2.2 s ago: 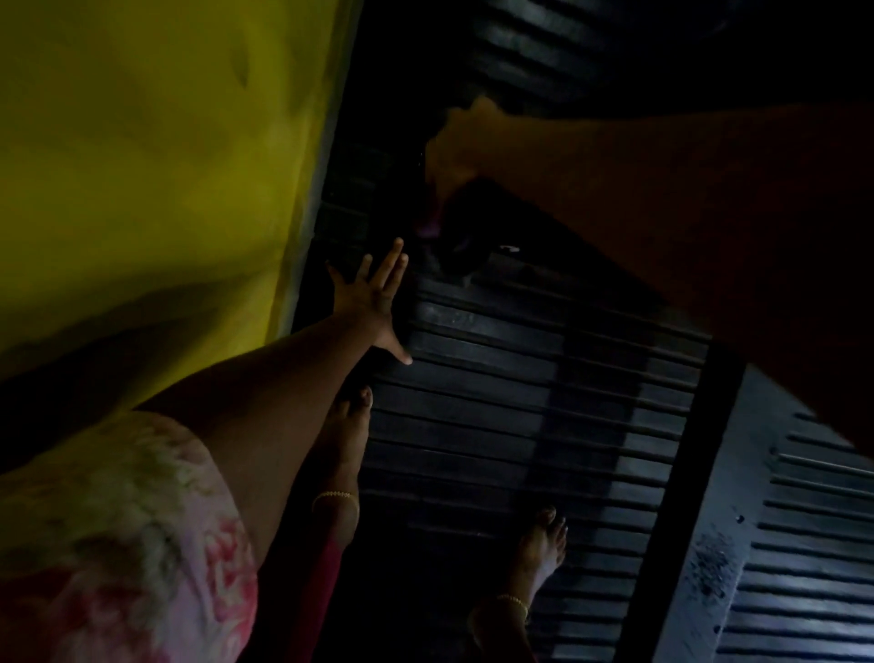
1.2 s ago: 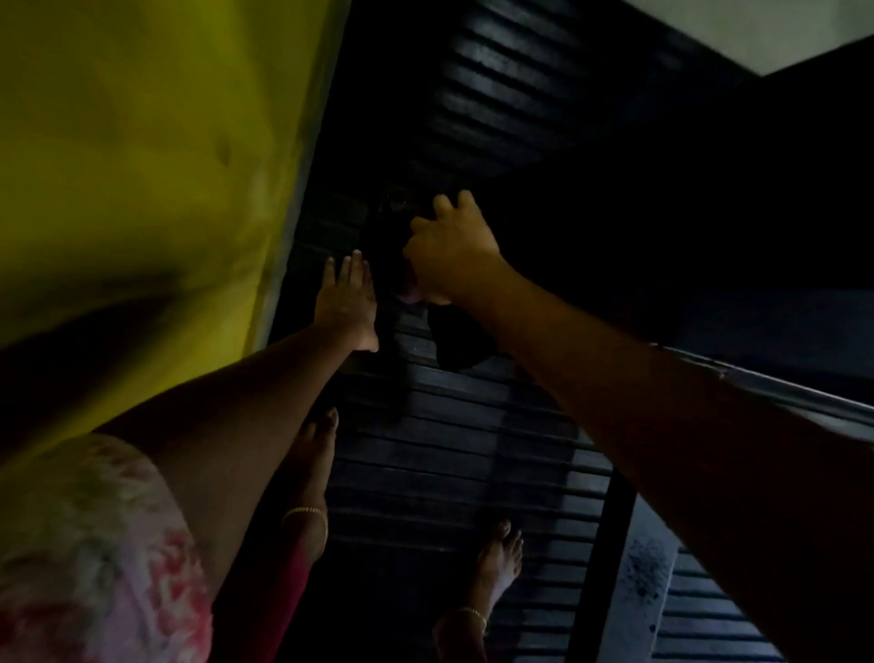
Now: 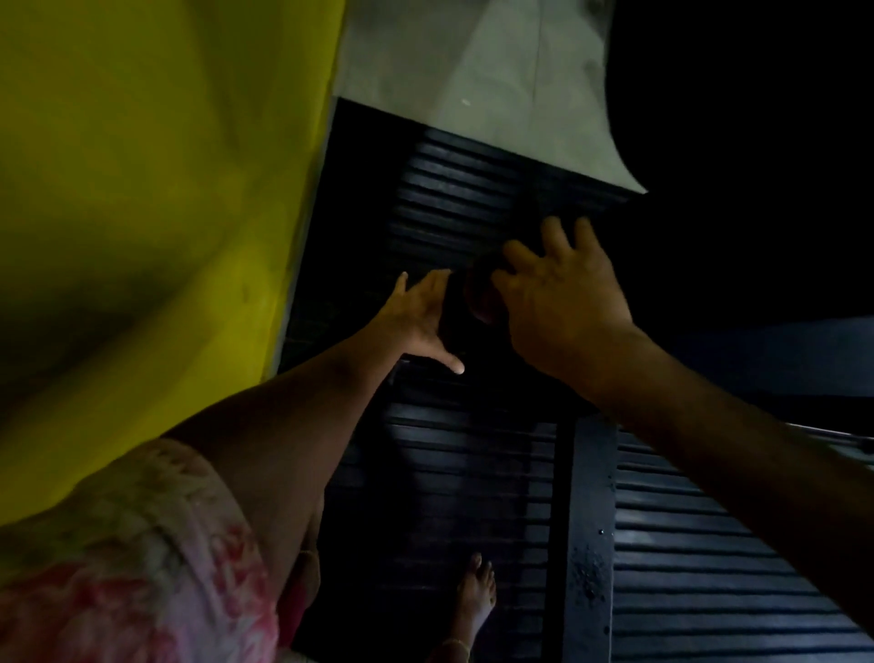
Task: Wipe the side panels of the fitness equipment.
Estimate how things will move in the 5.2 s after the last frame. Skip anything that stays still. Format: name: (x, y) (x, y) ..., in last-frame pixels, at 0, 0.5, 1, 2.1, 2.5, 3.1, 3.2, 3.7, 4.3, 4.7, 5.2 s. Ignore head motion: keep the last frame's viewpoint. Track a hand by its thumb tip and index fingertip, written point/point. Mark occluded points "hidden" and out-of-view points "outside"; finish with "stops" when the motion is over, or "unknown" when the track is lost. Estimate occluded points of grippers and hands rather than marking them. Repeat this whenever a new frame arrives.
purple cleaning cloth: (488, 290) (594, 270) outside hidden hidden hidden hidden hidden hidden hidden hidden
left hand: (467, 367)/(462, 269) (552, 361)/(529, 237) (611, 360)/(617, 204) unknown
right hand: (490, 313)/(486, 262) (614, 318)/(619, 268) outside unknown

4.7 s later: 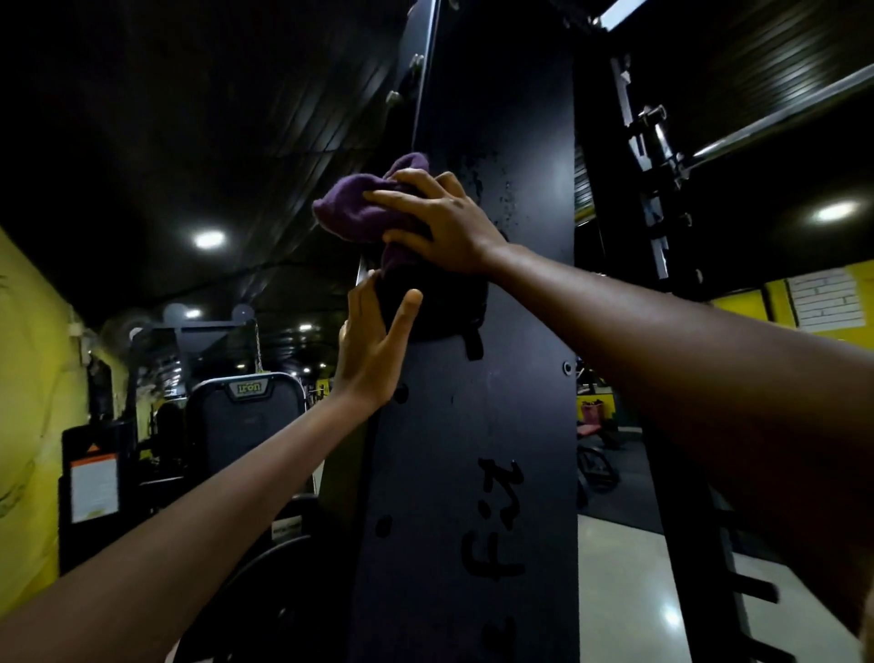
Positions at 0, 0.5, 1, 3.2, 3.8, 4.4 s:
purple cleaning cloth: (371, 204) (383, 150) (409, 35) (565, 82) (519, 49) (574, 97)
left hand: (415, 293)/(396, 268) (400, 162)/(405, 171) (443, 14)/(434, 58) (462, 18)/outside (483, 51)/(451, 0) (467, 11)/(447, 10)
right hand: (387, 232)/(369, 189) (398, 175)/(380, 131) (418, 63)/(405, 27) (550, 79)/(565, 75) (507, 56)/(513, 33) (567, 100)/(576, 93)

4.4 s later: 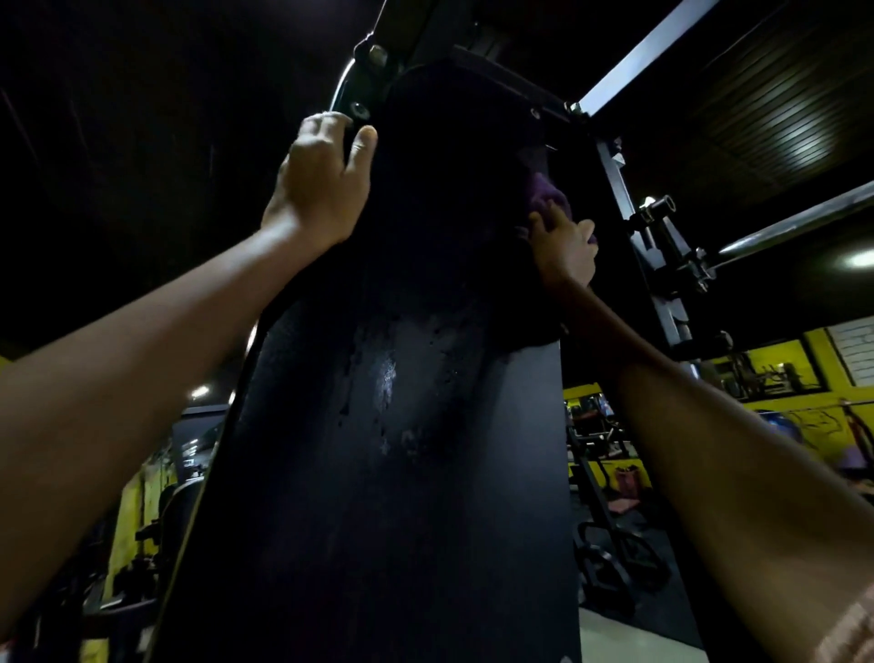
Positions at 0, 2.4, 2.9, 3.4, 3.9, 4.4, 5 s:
purple cleaning cloth: (549, 205) hidden hidden (432, 412) (441, 428) (440, 487) (509, 466)

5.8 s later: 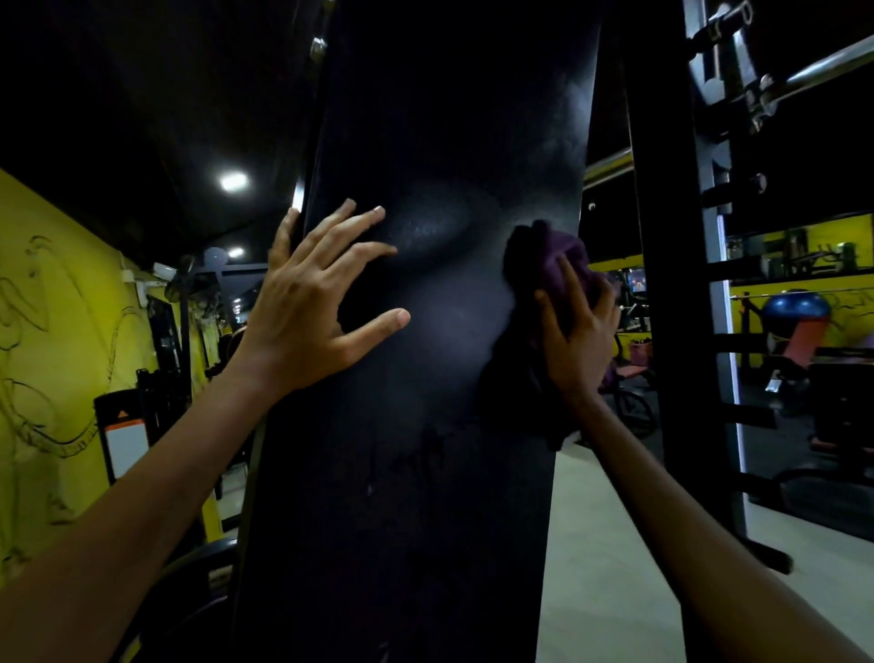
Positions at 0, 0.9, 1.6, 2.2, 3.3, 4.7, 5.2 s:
purple cleaning cloth: (563, 280) (502, 358) (335, 490) (444, 503) (560, 417) (483, 472) (456, 540)
left hand: (406, 304)/(388, 247) (369, 312)/(371, 280) (365, 304)/(376, 278) (390, 376)/(377, 299) (401, 404)/(372, 317) (374, 405)/(365, 360) (338, 445)/(344, 397)
right hand: (537, 288)/(560, 253) (469, 371)/(493, 326) (318, 529)/(301, 482) (431, 527)/(409, 491) (542, 424)/(567, 388) (453, 491)/(471, 451) (429, 562)/(441, 508)

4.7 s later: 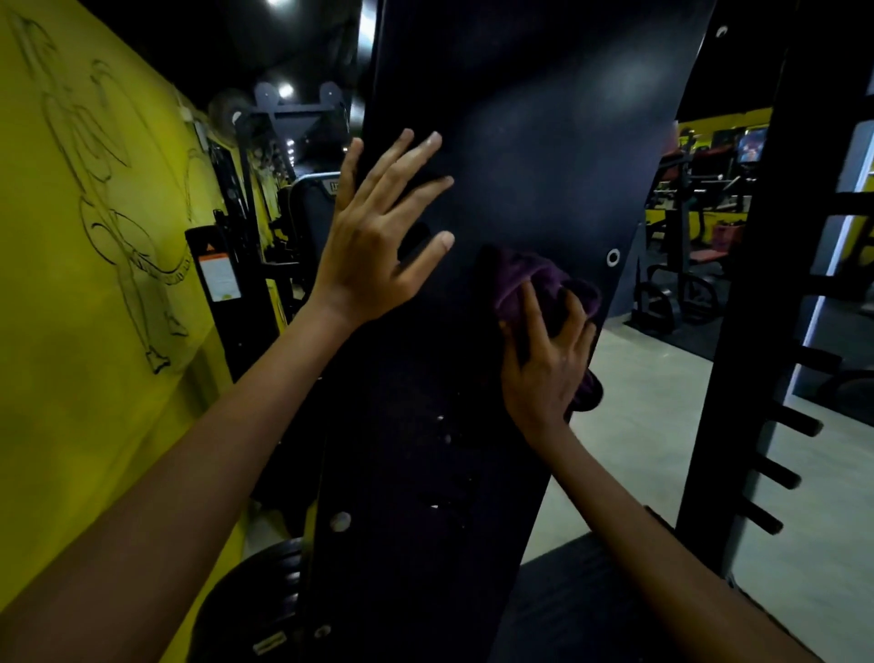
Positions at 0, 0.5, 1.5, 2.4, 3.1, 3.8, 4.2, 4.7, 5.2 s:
purple cleaning cloth: (541, 298) (507, 352) (483, 330) (528, 391) (578, 392) (451, 437) (468, 404) (430, 421) (414, 442)
left hand: (447, 219)/(440, 174) (414, 249)/(419, 209) (397, 300)/(380, 253) (393, 351)/(390, 307) (391, 351)/(386, 308) (390, 357)/(383, 318) (390, 369)/(382, 328) (400, 384)/(381, 330) (403, 405)/(384, 328)
right hand: (510, 312)/(532, 278) (482, 365)/(497, 325) (466, 355)/(452, 322) (530, 407)/(518, 386) (555, 401)/(570, 374) (447, 469)/(435, 443) (448, 430)/(451, 397) (422, 446)/(418, 415) (400, 466)/(393, 431)

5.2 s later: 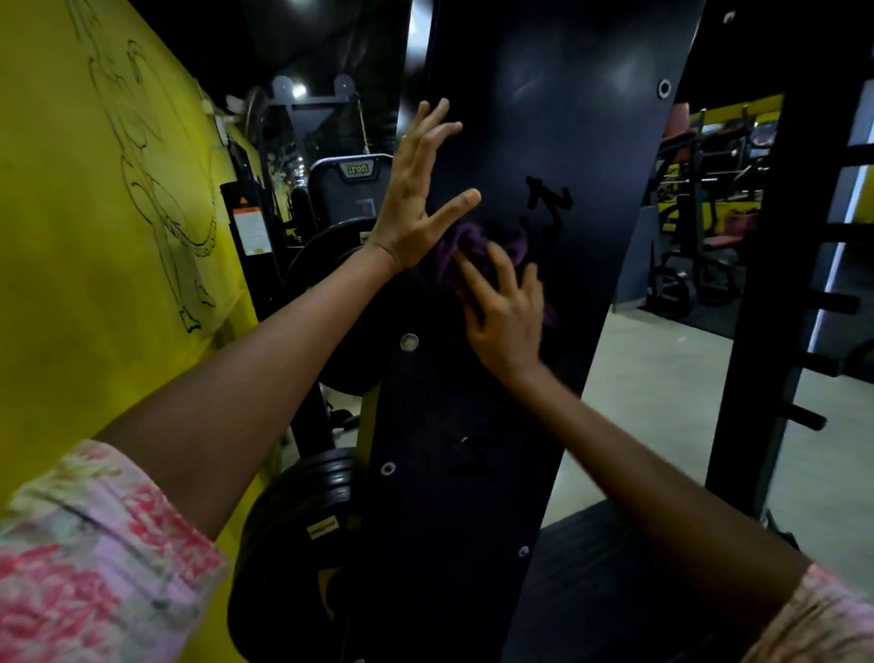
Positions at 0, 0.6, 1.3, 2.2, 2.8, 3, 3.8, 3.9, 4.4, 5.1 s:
purple cleaning cloth: (481, 260) (427, 337) (527, 294) (592, 327) (566, 324) (451, 421) (484, 379) (491, 368) (535, 382) (520, 340)
left hand: (483, 182)/(456, 138) (487, 223)/(468, 176) (454, 276)/(450, 230) (455, 287)/(444, 237) (455, 291)/(449, 241) (449, 289)/(448, 245) (441, 287)/(446, 257) (440, 283)/(447, 255) (444, 291)/(452, 270) (451, 295)/(454, 274)
right hand: (467, 287)/(461, 248) (432, 361)/(404, 340) (525, 309)/(499, 294) (582, 341)/(577, 318) (536, 339)/(550, 306) (455, 448)/(427, 423) (473, 405)/(471, 363) (475, 396)/(482, 353) (514, 397)/(533, 362) (492, 353)/(524, 325)

